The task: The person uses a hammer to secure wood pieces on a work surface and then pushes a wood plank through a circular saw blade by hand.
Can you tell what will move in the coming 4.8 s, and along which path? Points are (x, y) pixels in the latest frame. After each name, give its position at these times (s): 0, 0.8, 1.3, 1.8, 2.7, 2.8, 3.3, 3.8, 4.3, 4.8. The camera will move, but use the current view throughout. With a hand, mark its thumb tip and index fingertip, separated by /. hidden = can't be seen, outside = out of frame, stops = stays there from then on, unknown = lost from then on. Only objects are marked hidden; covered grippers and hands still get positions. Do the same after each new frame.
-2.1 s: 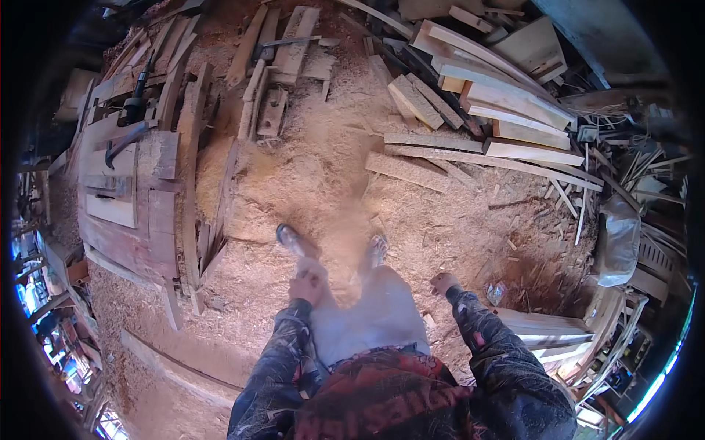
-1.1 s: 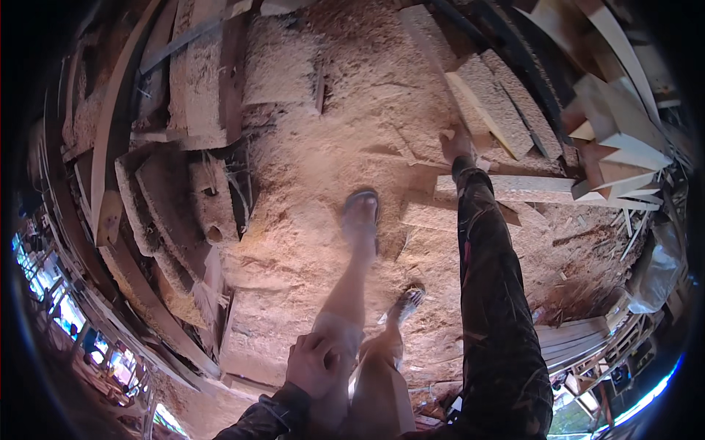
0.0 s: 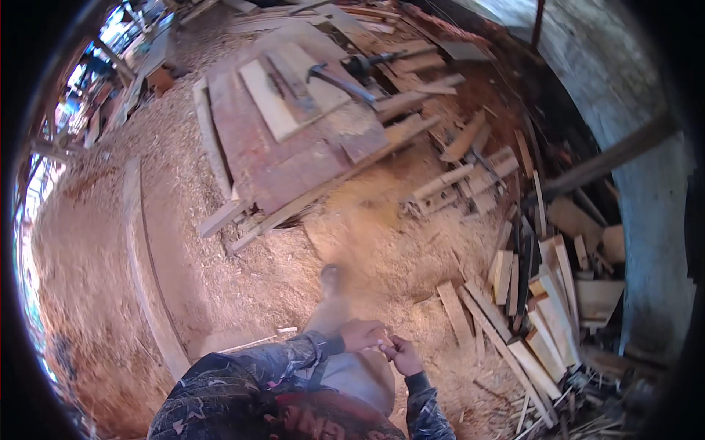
claw hammer with wooden handle: (339, 84) (359, 77) (352, 74) (266, 295) (225, 275) (213, 269) (232, 303) (279, 203) (281, 209) (281, 209)
small wooden block: (384, 340) hidden hidden hidden hidden hidden hidden (212, 257) (255, 241) (262, 237)
short wooden beam: (222, 217) (222, 217) (233, 210) (229, 214) (227, 219) (225, 217) (226, 219) (226, 219) (226, 219) (235, 230)
left hand: (382, 338)/(381, 333) (234, 213)/(226, 214) (234, 215)/(231, 224) (230, 213)/(227, 220) (215, 242)/(210, 234) (213, 240)/(207, 232) (194, 244)/(200, 242) (210, 248)/(214, 248) (217, 233)/(221, 229) (226, 220)/(230, 225)
right hand: (380, 343)/(383, 347) (396, 100)/(404, 81) (386, 99)/(399, 90) (267, 315)/(271, 320) (218, 272)/(220, 275) (206, 264)/(209, 266) (223, 298)/(227, 303) (274, 212)/(284, 213) (254, 243)/(257, 244) (261, 231)/(268, 230)

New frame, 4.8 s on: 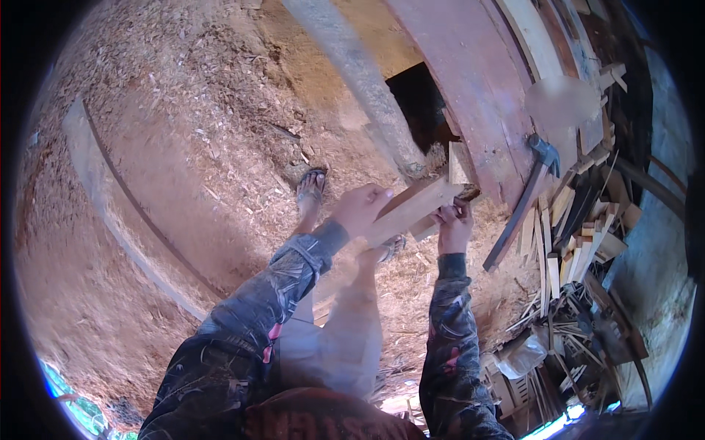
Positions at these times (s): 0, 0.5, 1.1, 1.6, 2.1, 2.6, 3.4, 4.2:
small wooden block: (445, 209) (433, 199) (426, 181) (421, 177) (417, 175) (422, 181) (418, 192) (454, 202)
short wooden beam: (408, 209) (404, 189) (392, 179) (391, 178) (387, 175) (393, 183) (394, 185) (409, 194)
left hand: (386, 193)/(381, 193) (399, 213)/(376, 200) (386, 206)/(369, 195) (396, 199)/(375, 192) (392, 197)/(372, 188) (402, 196)/(374, 193) (397, 200)/(373, 198) (398, 212)/(376, 199)
right hand: (445, 201)/(450, 196) (429, 193)/(439, 193) (426, 182)/(427, 183) (432, 177)/(422, 180) (421, 179)/(421, 181) (420, 187)/(420, 188) (422, 197)/(423, 198) (451, 193)/(448, 191)

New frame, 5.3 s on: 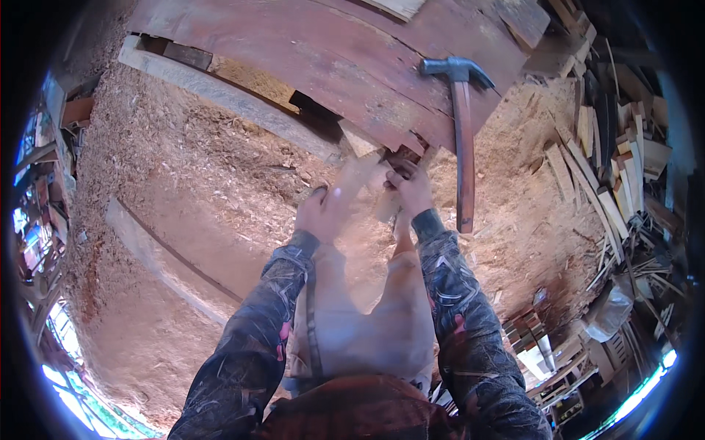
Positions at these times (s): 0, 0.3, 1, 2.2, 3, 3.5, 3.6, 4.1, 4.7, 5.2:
claw hammer with wooden handle: (464, 137) (464, 137) (464, 137) (421, 172) (478, 200) (467, 139) (483, 104) (432, 255) (388, 264) (385, 263)
small wooden block: (386, 174) (362, 180) (396, 174) (395, 66) stops
left hand: (337, 190)/(331, 200) (326, 188)/(319, 199) (346, 191)/(339, 197) (331, 191)/(339, 200) (328, 190)/(337, 204) (327, 190)/(335, 202) (327, 190)/(334, 203) (327, 193)/(315, 184) (325, 194)/(302, 181) (313, 196)/(293, 188)
right hand: (387, 176)/(391, 169) (361, 179)/(365, 176) (401, 174)/(400, 166) (441, 189)/(442, 187) (419, 211)/(431, 213) (450, 157)/(458, 158) (477, 121)/(484, 127) (426, 269)/(429, 265) (370, 255)/(375, 255) (377, 262)/(384, 264)

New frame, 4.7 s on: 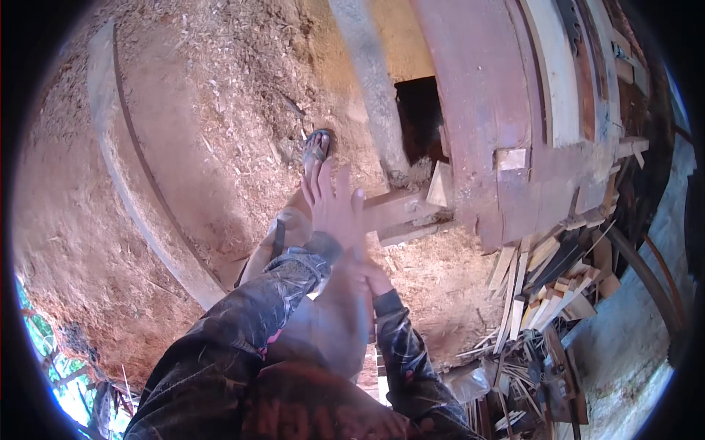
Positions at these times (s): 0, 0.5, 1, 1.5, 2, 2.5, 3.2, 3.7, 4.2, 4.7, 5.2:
claw hammer with wooden handle: (361, 280) (355, 275) (404, 324) (515, 211) (504, 215) stops
small wooden block: (510, 159) (510, 159) (510, 159) (510, 159) (465, 192) (424, 220) (419, 184) (419, 187) (421, 199) (413, 191) (429, 213)
short wooden beam: (388, 210) (385, 213) (395, 214) (387, 212) (377, 194) (355, 183) (360, 190) (362, 192) (360, 193) (363, 193) (369, 197)
left hand: (359, 195)/(346, 166) (344, 186)/(329, 162) (370, 197)/(360, 196) (380, 216)/(350, 216) (365, 196)/(343, 199) (342, 171)/(324, 175) (352, 178)/(331, 169) (349, 180)/(332, 182) (351, 188)/(324, 196) (351, 184)/(331, 193) (354, 195)/(333, 198)
right hand: (351, 265)/(355, 267) (351, 272)/(354, 276) (396, 332)/(397, 328) (508, 223)/(528, 221) (501, 139)/(508, 133) (423, 230)/(430, 220) (421, 197)/(417, 195) (422, 199)/(416, 199) (425, 198)/(426, 194) (417, 196)/(415, 193) (433, 223)/(437, 220)

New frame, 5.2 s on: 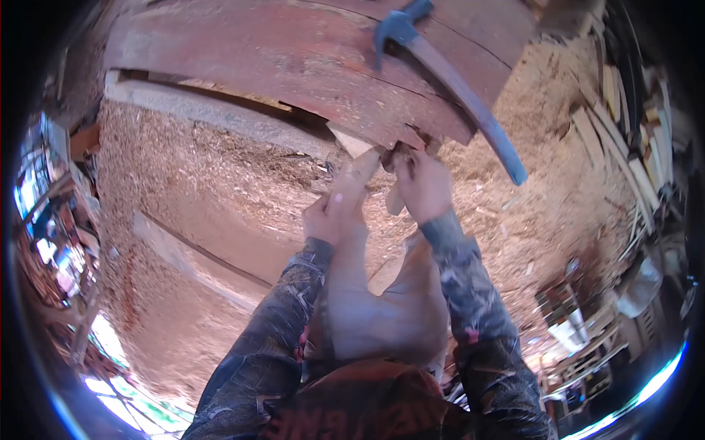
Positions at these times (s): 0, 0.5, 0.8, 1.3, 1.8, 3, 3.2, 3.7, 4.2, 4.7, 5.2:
claw hammer with wooden handle: (454, 86) (457, 59) (482, 201) (412, 189) (405, 176) (370, 161) (398, 162) (474, 80) stops
short wooden beam: (351, 185) (358, 187) (358, 186) (357, 186) (356, 190) (358, 180) (356, 182) (334, 195) stops
left hand: (338, 194)/(332, 207) (337, 190)/(336, 198) (325, 191)/(336, 203) (328, 188)/(338, 201) (327, 187)/(335, 195) (327, 181)/(339, 190) (324, 187)/(335, 193) (327, 161)/(303, 157) (324, 66)/(292, 75) (331, 67)/(293, 79) (275, 45)/(249, 60)
right hand: (400, 165)/(406, 157) (451, 85)/(465, 62) (442, 213)/(444, 181) (417, 216)/(423, 200) (412, 195)/(421, 181) (380, 173)/(397, 154) (401, 187)/(419, 176) (449, 91)/(451, 67) outside outside (626, 69)/(625, 59)

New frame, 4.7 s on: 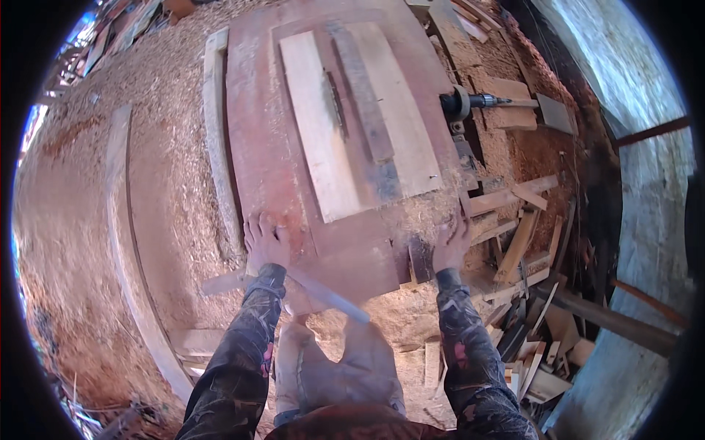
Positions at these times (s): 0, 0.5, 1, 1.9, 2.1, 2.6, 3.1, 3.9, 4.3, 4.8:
L-shaped metal wrench: hidden hidden hidden hidden hidden hidden hidden (523, 265) (523, 268) (557, 273)
left hand: (282, 227)/(263, 212) (280, 176)/(263, 167) (269, 177)/(255, 166) (286, 186)/(270, 172) (284, 187)/(267, 172) (287, 188)/(270, 174) (285, 187)/(269, 173) (267, 182)/(255, 172) (248, 171)/(234, 163) (271, 175)/(256, 167)
right hand: (443, 227)/(460, 213) (478, 338)/(483, 332) (524, 227)/(529, 223) (472, 102)/(466, 104) (467, 112)/(467, 100) (471, 115)/(470, 97) (467, 118)/(470, 97) (543, 233)/(547, 233) (524, 271)/(529, 268) (558, 283)/(565, 280)

